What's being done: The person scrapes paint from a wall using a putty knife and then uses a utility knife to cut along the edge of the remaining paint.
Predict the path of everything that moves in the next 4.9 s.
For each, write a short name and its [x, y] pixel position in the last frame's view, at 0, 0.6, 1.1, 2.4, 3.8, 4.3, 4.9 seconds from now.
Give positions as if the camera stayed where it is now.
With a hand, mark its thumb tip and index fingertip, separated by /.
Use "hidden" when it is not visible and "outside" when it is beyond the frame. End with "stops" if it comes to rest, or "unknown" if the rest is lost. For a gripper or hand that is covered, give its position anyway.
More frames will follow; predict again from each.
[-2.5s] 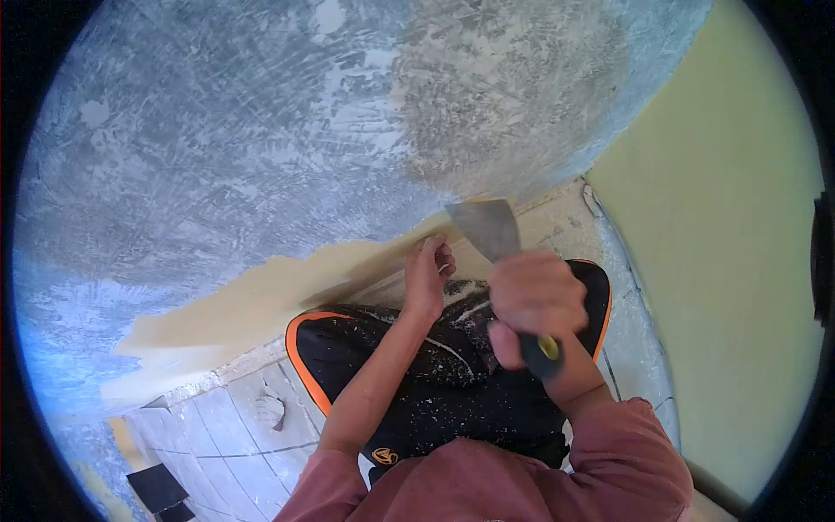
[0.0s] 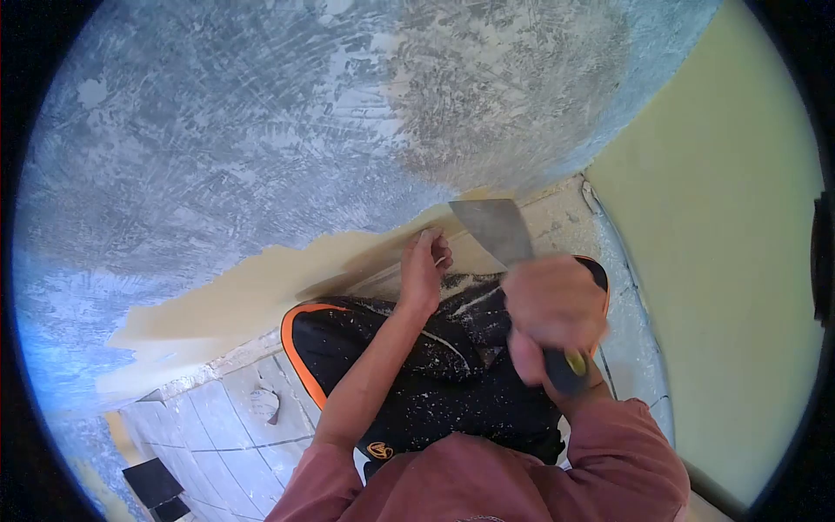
putty knife with black and yellow handle: [518, 262] [515, 253] [486, 237] [535, 256] [486, 244] [490, 249] [491, 249]
left hand: [433, 231]/[440, 234] [433, 231]/[440, 234] [433, 231]/[440, 234] [436, 231]/[441, 233] [436, 230]/[441, 235] [437, 232]/[442, 237] [405, 231]/[420, 242]
right hand: [499, 313]/[520, 319] [493, 303]/[511, 310] [466, 284]/[483, 284] [518, 312]/[535, 316] [468, 289]/[482, 295] [480, 313]/[494, 313] [481, 309]/[497, 313]

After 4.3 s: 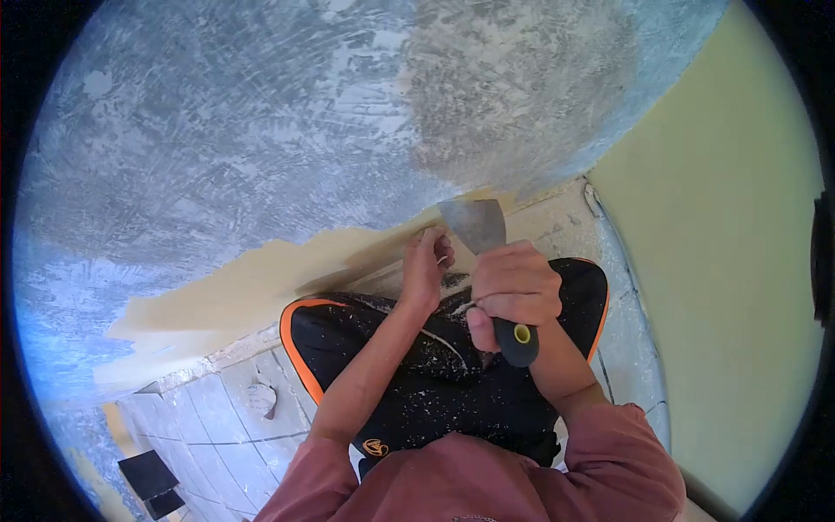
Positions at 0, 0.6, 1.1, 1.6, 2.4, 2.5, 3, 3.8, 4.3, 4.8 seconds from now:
putty knife with black and yellow handle: [489, 248] [490, 248] [486, 249] [515, 269] [484, 266] [490, 274] [502, 260] [487, 252] [480, 248] [510, 266]
left hand: [438, 230]/[443, 236] [406, 229]/[421, 240] [411, 220]/[424, 236] [410, 219]/[423, 237] [391, 227]/[414, 243] stops
right hand: [478, 311]/[492, 312] [479, 307]/[495, 312] [483, 321]/[502, 329] [495, 322]/[501, 323] [471, 332]/[486, 336] [474, 339]/[490, 338] [493, 330]/[510, 324] [472, 312]/[489, 315] [469, 302]/[490, 307] [492, 321]/[507, 325]

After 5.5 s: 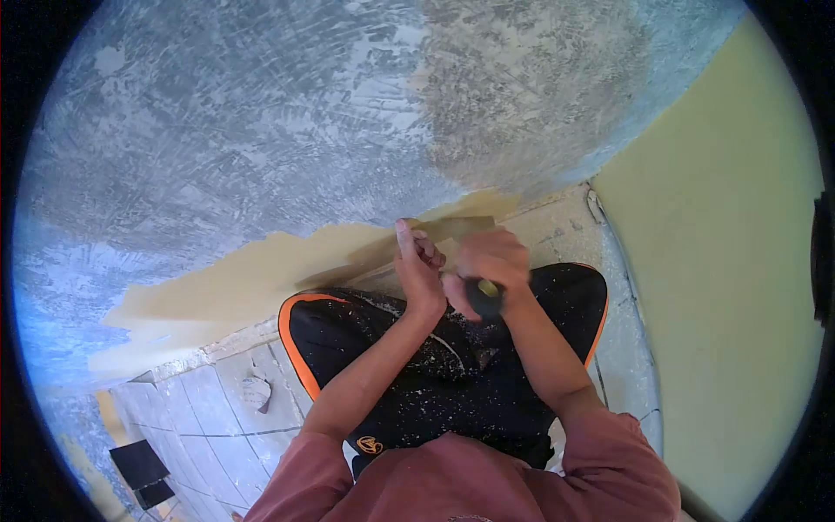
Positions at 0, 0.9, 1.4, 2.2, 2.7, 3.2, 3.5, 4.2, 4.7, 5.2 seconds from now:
putty knife with black and yellow handle: [474, 239] [488, 247] [490, 263] [456, 267] [463, 251] [471, 275] [454, 256] [462, 265] [458, 257] [451, 248]
left hand: [398, 224]/[422, 240] [397, 224]/[425, 240] [394, 223]/[420, 241] [383, 240]/[406, 244] [414, 235]/[432, 246] [445, 242]/[460, 247] [456, 251]/[466, 252] [450, 249]/[463, 255] [451, 239]/[464, 248] [461, 234]/[482, 232]
right hand: [474, 302]/[490, 308] [483, 309]/[500, 308] [482, 327]/[500, 320] [442, 302]/[458, 313] [460, 308]/[470, 299] [476, 383]/[492, 372] [473, 375]/[486, 366] [470, 344]/[488, 350] [469, 350]/[483, 348] [470, 331]/[482, 335]

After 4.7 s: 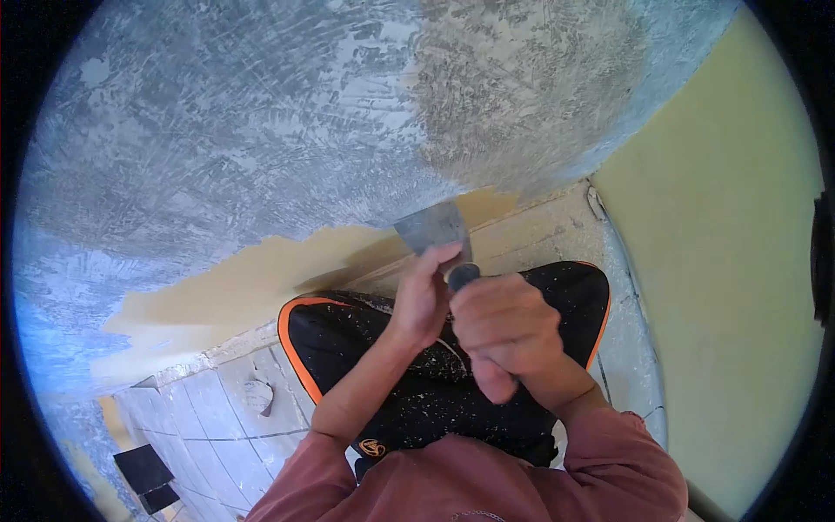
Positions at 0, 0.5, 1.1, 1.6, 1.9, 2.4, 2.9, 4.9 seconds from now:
putty knife with black and yellow handle: [455, 258] [448, 248] [468, 249] [474, 246] [486, 255] [490, 259] [490, 259] [469, 239]
left hand: [449, 240]/[462, 248] [459, 235]/[480, 231] [482, 229]/[504, 226] [492, 229]/[516, 224] [494, 232]/[523, 229] [497, 231]/[524, 228] [499, 233]/[526, 228] [479, 246]/[490, 248]
right hand: [468, 353]/[482, 351] [468, 334]/[480, 338] [489, 334]/[504, 335] [496, 341]/[509, 337] [490, 344]/[511, 346] [492, 342]/[508, 345] [495, 338]/[511, 344] [469, 306]/[488, 313]

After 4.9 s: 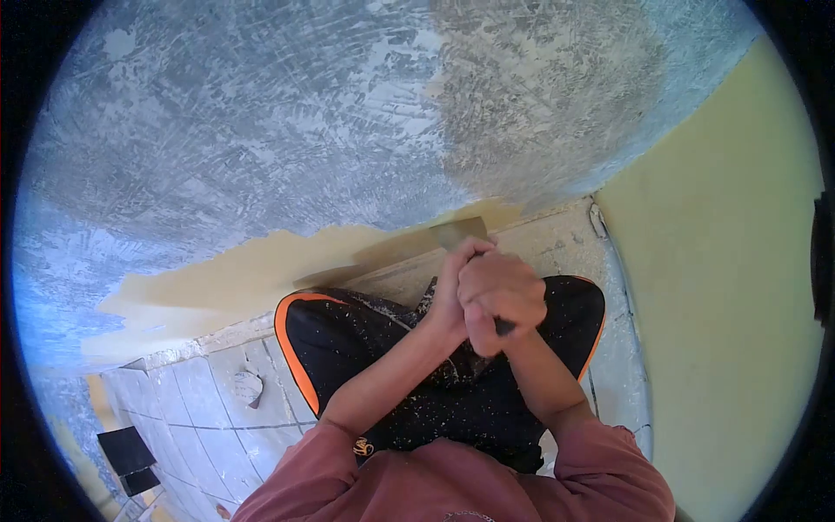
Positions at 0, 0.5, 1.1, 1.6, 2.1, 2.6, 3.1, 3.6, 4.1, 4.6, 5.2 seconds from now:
putty knife with black and yellow handle: [475, 248] [489, 252] [489, 262] [491, 257] [493, 253] [493, 253] [490, 260] [496, 270] [496, 271] [497, 270] [490, 248]
left hand: [483, 256]/[493, 258] [509, 258]/[517, 263] [509, 260]/[515, 264] [504, 258]/[516, 258] [512, 254]/[519, 254] [504, 260]/[511, 264] [505, 267]/[510, 276] [504, 260]/[513, 268] [508, 260]/[518, 266] [505, 261]/[521, 266] [499, 252]/[505, 255]
right hand: [472, 314]/[489, 322] [477, 341]/[501, 335] [491, 356]/[506, 356] [484, 341]/[506, 338] [474, 348]/[490, 343] [464, 345]/[490, 346] [485, 362]/[507, 366] [481, 373]/[507, 366] [494, 371]/[510, 378] [473, 347]/[484, 354] [464, 330]/[479, 335]

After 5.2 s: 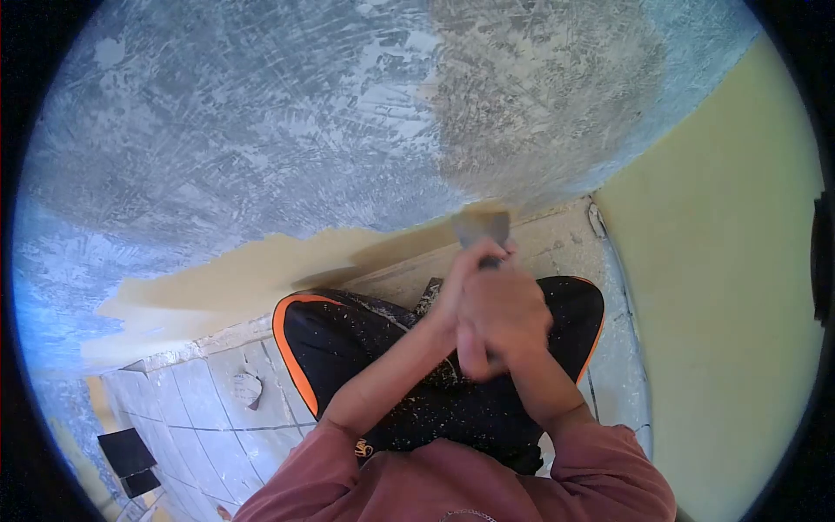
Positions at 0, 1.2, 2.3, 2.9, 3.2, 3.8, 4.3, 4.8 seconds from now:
putty knife with black and yellow handle: [488, 251] [495, 267] [495, 265] [489, 249] [485, 247] [487, 248] [496, 258] [497, 259]
right hand: [462, 334]/[476, 338] [468, 339]/[485, 353] [484, 366]/[490, 357] [471, 325]/[484, 330] [471, 309]/[483, 316] [465, 315]/[485, 322] [481, 361]/[495, 364] [484, 357]/[499, 358]

